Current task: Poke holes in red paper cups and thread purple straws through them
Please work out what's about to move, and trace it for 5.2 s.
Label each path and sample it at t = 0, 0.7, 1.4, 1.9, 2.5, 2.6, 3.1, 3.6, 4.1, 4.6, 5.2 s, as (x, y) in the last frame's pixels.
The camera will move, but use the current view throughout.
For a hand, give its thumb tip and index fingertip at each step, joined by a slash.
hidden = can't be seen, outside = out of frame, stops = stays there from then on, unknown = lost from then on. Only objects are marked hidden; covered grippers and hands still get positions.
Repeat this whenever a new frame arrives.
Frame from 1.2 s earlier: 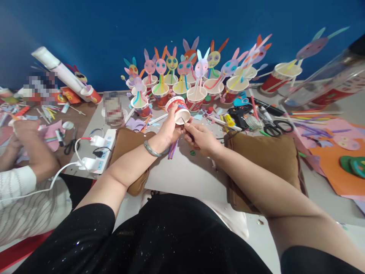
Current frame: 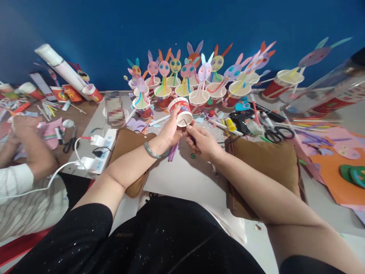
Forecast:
red paper cup: (181, 111) (181, 109) (180, 107) (182, 106) (183, 105) (183, 105) (182, 104) (184, 102) (182, 103) stops
small black snips: (189, 132) (191, 134) (190, 134) (190, 126) (190, 124) (191, 124) (196, 131) (190, 126) (197, 123) (196, 131) (197, 128)
left hand: (180, 103)/(186, 112) (184, 104)/(190, 111) (184, 104)/(187, 106) (182, 104)/(186, 103) (186, 101)/(188, 107) (185, 101)/(189, 107) (186, 104)/(190, 97) (184, 103)/(192, 100) (187, 103)/(190, 103) (186, 100)/(188, 106) (185, 104)/(189, 102)
right hand: (184, 122)/(186, 133) (184, 121)/(187, 132) (184, 124)/(185, 133) (185, 127)/(189, 133) (185, 125)/(190, 131) (186, 125)/(190, 131) (188, 121)/(188, 129) (187, 122)/(189, 130) (190, 123)/(195, 128) stops

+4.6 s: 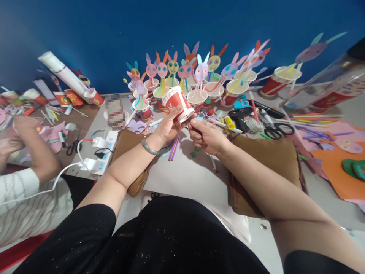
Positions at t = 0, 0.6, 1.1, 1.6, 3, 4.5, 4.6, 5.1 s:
red paper cup: (178, 104) (179, 103) (179, 104) (179, 104) (180, 104) (179, 104) (176, 101) (185, 110)
small black snips: (195, 129) (195, 126) (194, 121) (193, 120) (193, 120) (193, 119) (193, 124) (204, 122)
left hand: (184, 100)/(186, 106) (183, 104)/(188, 101) (185, 103)/(189, 101) (185, 104)/(190, 100) (182, 102)/(189, 98) (181, 100)/(189, 98) (176, 98)/(186, 98) (186, 105)/(195, 111)
right hand: (187, 119)/(191, 128) (188, 117)/(192, 126) (188, 122)/(195, 127) (188, 120)/(193, 128) (187, 122)/(193, 129) (187, 122)/(195, 130) (185, 127)/(196, 132) (194, 122)/(196, 122)

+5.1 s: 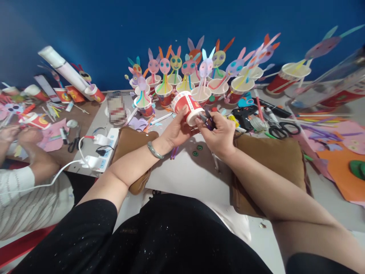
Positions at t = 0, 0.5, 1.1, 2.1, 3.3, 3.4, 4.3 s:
red paper cup: (188, 107) (188, 108) (187, 106) (181, 103) stops
small black snips: (208, 120) (207, 120) (210, 118) (191, 121) (194, 118) stops
left hand: (189, 103)/(198, 109) (189, 102)/(199, 105) (187, 103)/(194, 105) (177, 96)/(192, 104) (179, 96)/(192, 104) (177, 95)/(191, 103) (181, 95)/(191, 109)
right hand: (197, 120)/(199, 120) (198, 120)/(200, 121) (199, 119)/(203, 123) (190, 121)/(195, 131) (191, 119)/(195, 130) (193, 119)/(195, 130) (192, 114)/(191, 128)

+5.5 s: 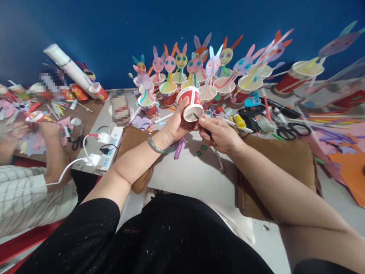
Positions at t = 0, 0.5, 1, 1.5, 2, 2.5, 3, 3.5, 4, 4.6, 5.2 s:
red paper cup: (190, 103) (189, 103) (191, 105) (194, 108) (189, 103) (187, 102) (189, 102) (189, 99) (190, 99) (193, 100) (184, 96)
small black snips: (201, 123) (200, 121) (216, 118) (217, 118) (217, 120) (200, 123) (198, 119) (203, 128) (198, 128) (200, 125) (210, 129)
left hand: (187, 94)/(197, 109) (181, 93)/(198, 109) (193, 101)/(198, 107) (199, 107)/(202, 110) (189, 97)/(199, 106) (182, 95)/(196, 104) (184, 96)/(199, 105) (193, 97)/(197, 107) (197, 102)/(200, 105) (202, 106)/(199, 104) (181, 88)/(195, 104)
right hand: (197, 117)/(197, 129) (197, 118)/(197, 131) (199, 120)/(204, 120) (204, 118)/(208, 120) (204, 121)/(209, 127) (193, 124)/(201, 132) (199, 116)/(196, 128) (198, 114)/(197, 128) (195, 118)/(197, 129) (195, 121)/(198, 132) (204, 126)/(204, 123)

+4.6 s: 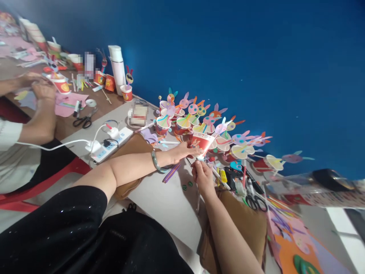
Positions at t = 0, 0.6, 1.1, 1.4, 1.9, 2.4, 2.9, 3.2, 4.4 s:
red paper cup: (201, 143) (196, 137) (200, 149) (200, 151) (200, 153) (199, 152) (199, 158) (198, 159) (196, 161)
small black snips: (197, 164) (203, 170) (209, 166) (209, 165) (208, 164) (209, 164) (221, 163) (220, 163) (211, 163)
left hand: (206, 152)/(202, 147) (197, 131)/(201, 146) (210, 162)/(205, 152) (208, 162)/(206, 151) (206, 153)/(204, 148) (200, 154)/(201, 147) (200, 163)/(201, 154) (201, 164)/(201, 154) (198, 163)/(197, 162)
right hand: (196, 159)/(192, 168) (200, 166)/(200, 164) (194, 161)/(204, 154) (195, 161)/(201, 157) (194, 161)/(199, 160) (197, 160)/(204, 158) (205, 159)/(208, 155) (204, 158)/(207, 161) (196, 161)/(201, 165)

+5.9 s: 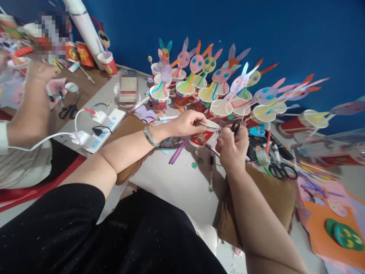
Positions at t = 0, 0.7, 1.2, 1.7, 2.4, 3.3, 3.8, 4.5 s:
red paper cup: (204, 133) (203, 127) (204, 126) (204, 126) (204, 127) (205, 126) (207, 122) (205, 120)
small black snips: (236, 129) (208, 139) (207, 138) (206, 138) (206, 138) (206, 137) (206, 136) (205, 140)
left hand: (208, 130)/(203, 130) (204, 122)/(200, 123) (203, 123)/(201, 125) stops
right hand: (223, 126)/(225, 130) (208, 133)/(206, 141) (206, 131)/(205, 143) stops

